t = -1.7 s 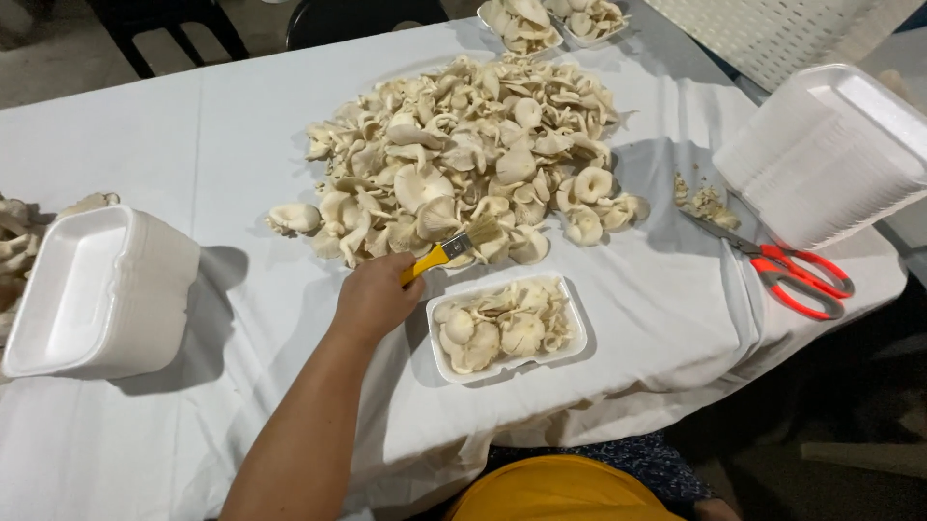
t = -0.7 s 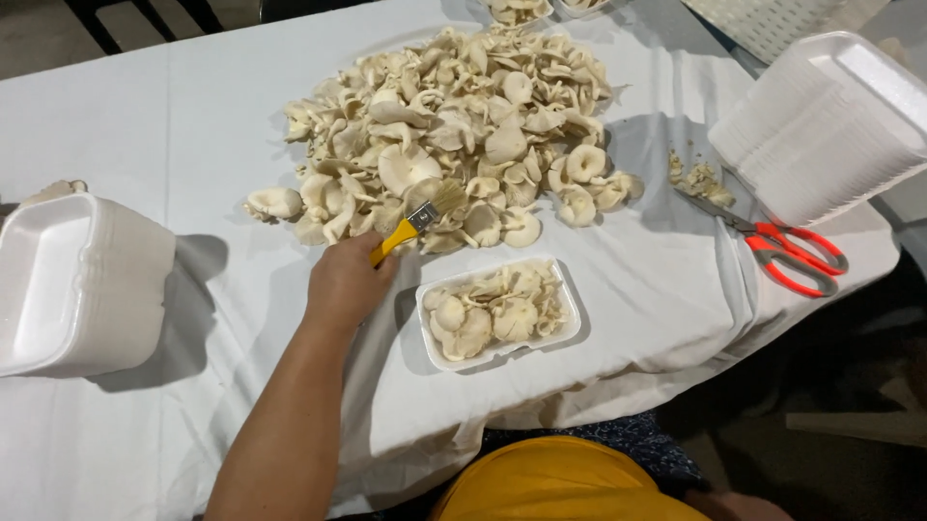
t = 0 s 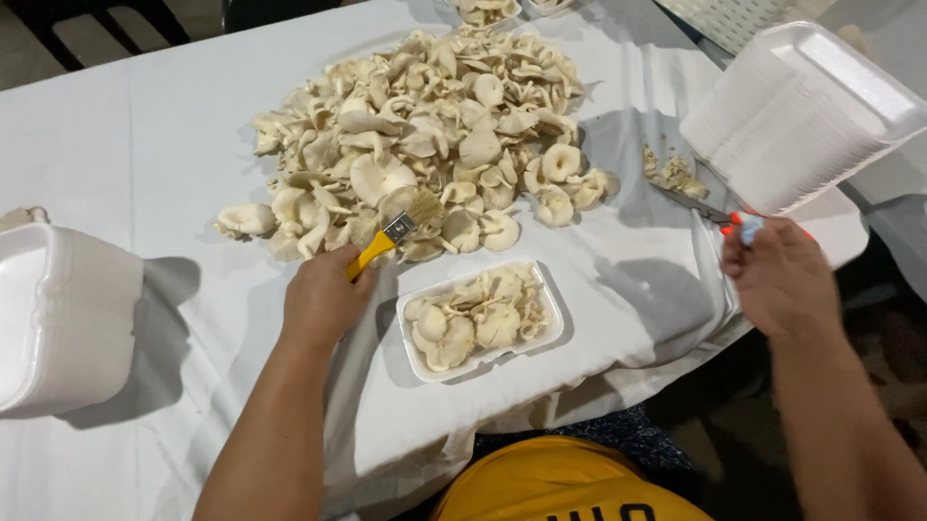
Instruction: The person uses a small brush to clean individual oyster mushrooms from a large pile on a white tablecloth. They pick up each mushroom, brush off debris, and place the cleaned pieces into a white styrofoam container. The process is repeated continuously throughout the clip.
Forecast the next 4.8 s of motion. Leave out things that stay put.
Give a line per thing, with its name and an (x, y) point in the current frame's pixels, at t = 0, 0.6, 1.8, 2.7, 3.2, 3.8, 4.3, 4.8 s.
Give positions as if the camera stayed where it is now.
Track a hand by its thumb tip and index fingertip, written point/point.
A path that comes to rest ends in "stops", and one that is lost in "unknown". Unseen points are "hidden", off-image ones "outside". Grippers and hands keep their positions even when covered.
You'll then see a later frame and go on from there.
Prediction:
yellow-handled brush: (392, 233) (395, 235) (472, 108) (391, 107) (379, 129) (404, 110) (436, 118) (432, 120)
small blue and white wrapper: (749, 229) (734, 233) hidden (432, 162) (434, 190) (453, 168) (471, 178) (489, 188)
left hand: (368, 268)/(361, 279) (370, 271)/(357, 286) (490, 161)/(492, 190) (421, 165)/(430, 182) (418, 183)/(421, 200) (447, 169)/(448, 184) (466, 190)/(460, 203) (469, 196)/(464, 203)
right hand: (759, 232)/(764, 234) (742, 232)/(754, 230) (499, 176)/(496, 170) (432, 170)/(432, 167) (425, 203)/(434, 183) (462, 158)/(449, 168) (479, 187)/(482, 185) (506, 166)/(492, 176)

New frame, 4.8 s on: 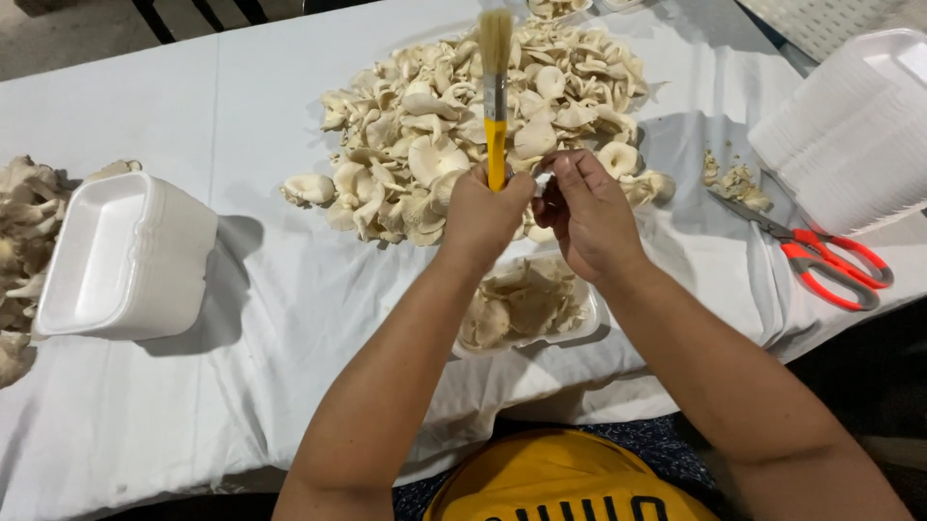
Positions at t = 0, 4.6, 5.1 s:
yellow-handled brush: (495, 107) (456, 192) (455, 193)
left hand: (521, 184)/(516, 191) (432, 225)/(424, 229) (433, 225)/(423, 232)

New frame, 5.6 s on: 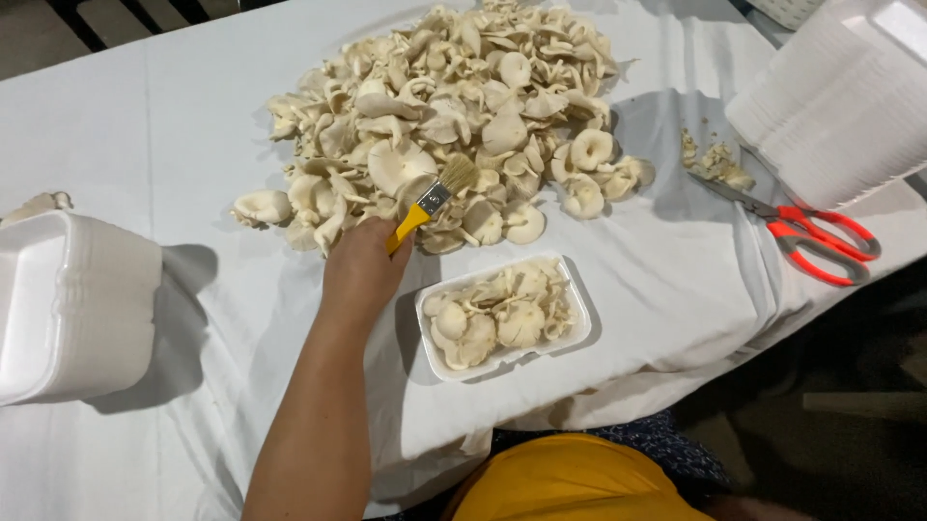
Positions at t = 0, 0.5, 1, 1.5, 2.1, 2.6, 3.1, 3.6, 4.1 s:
yellow-handled brush: (427, 205) (425, 203) (437, 198) (445, 208) (450, 212) (431, 210) (455, 216) (442, 207) (425, 204)
small oyster mushroom: hidden hidden hidden (512, 163) (506, 167) (497, 166) (509, 178) (499, 176) (491, 176)
left hand: (407, 240)/(398, 250) (405, 247)/(399, 243) (419, 245)/(409, 248) (420, 251)/(414, 251) (424, 252)/(417, 250) (407, 248)/(401, 252) (423, 256)/(418, 254) (415, 249)/(411, 249) (404, 246)/(401, 247)
right hand: outside/(766, 513) (567, 195)/(552, 183) (538, 182)/(526, 167) (527, 165)/(531, 154) (506, 179)/(505, 170) (521, 160)/(517, 154) (510, 177)/(505, 170) (510, 170)/(508, 165) (509, 167)/(507, 164)

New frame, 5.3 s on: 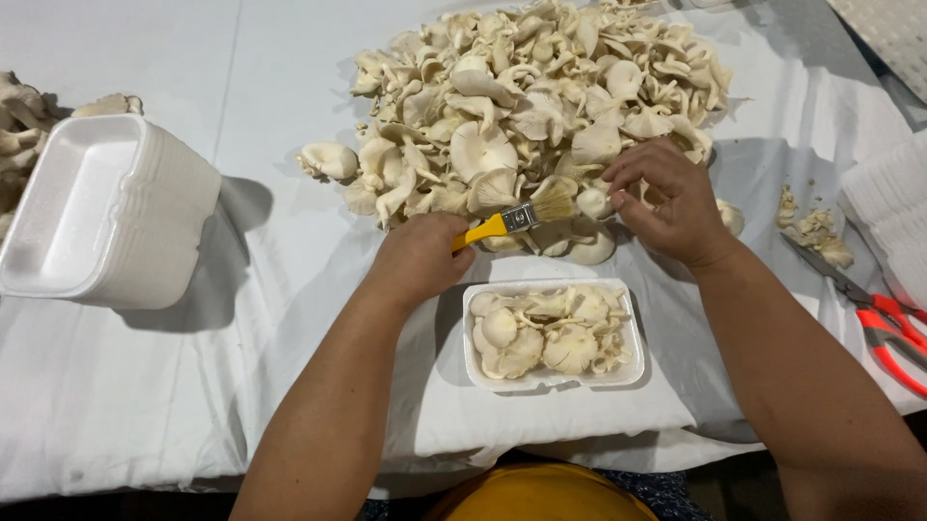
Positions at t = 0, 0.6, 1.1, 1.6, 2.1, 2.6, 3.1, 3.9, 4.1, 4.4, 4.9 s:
yellow-handled brush: (511, 221) (516, 225) (512, 219) (512, 204) (480, 193) (503, 216) (487, 215) (489, 218) (491, 222) (494, 232) (503, 247)
small oyster mushroom: (592, 203) (584, 205) (587, 191) (589, 182) (602, 173) (577, 204) (571, 317) (608, 359) stops
left hand: (469, 253)/(467, 249) (473, 255)/(471, 259) (474, 253)/(468, 257) (483, 240)/(474, 234) (448, 238)/(441, 234) (465, 248)/(457, 244) (447, 244)/(440, 238) (447, 248)/(443, 244) (452, 249)/(445, 243) (453, 256)/(445, 253) (451, 269)/(452, 255)
right hand: (609, 187)/(612, 194) (592, 199)/(594, 197) (607, 182)/(608, 179) (609, 179)/(611, 172) (625, 174)/(629, 171) (589, 208)/(594, 201) (595, 303)/(589, 297) (634, 345)/(630, 326) (657, 215)/(656, 196) (698, 156)/(704, 148) (713, 149)/(717, 146)

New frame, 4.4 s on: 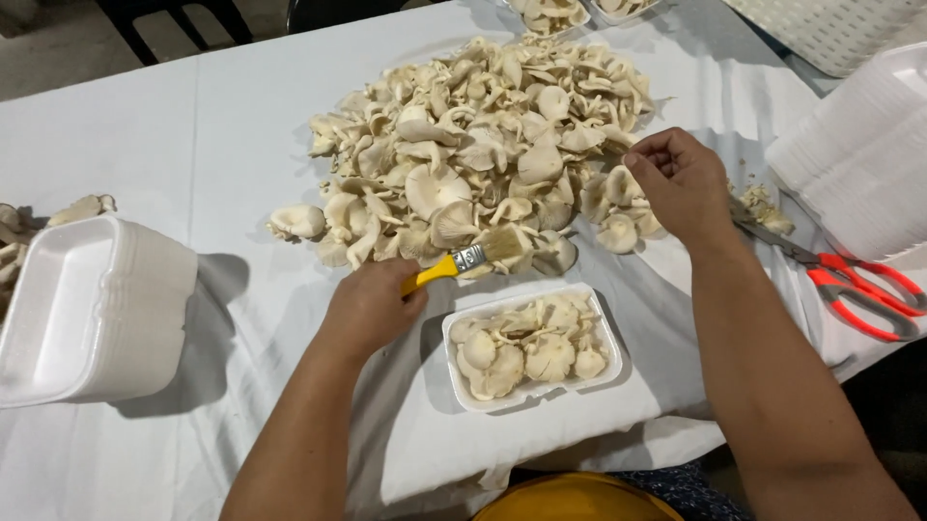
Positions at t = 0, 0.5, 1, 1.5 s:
yellow-handled brush: (461, 262) (472, 274) stops
right hand: (631, 161)/(635, 153) (642, 153)/(645, 149) (628, 169)/(625, 151) (572, 186)/(580, 149)

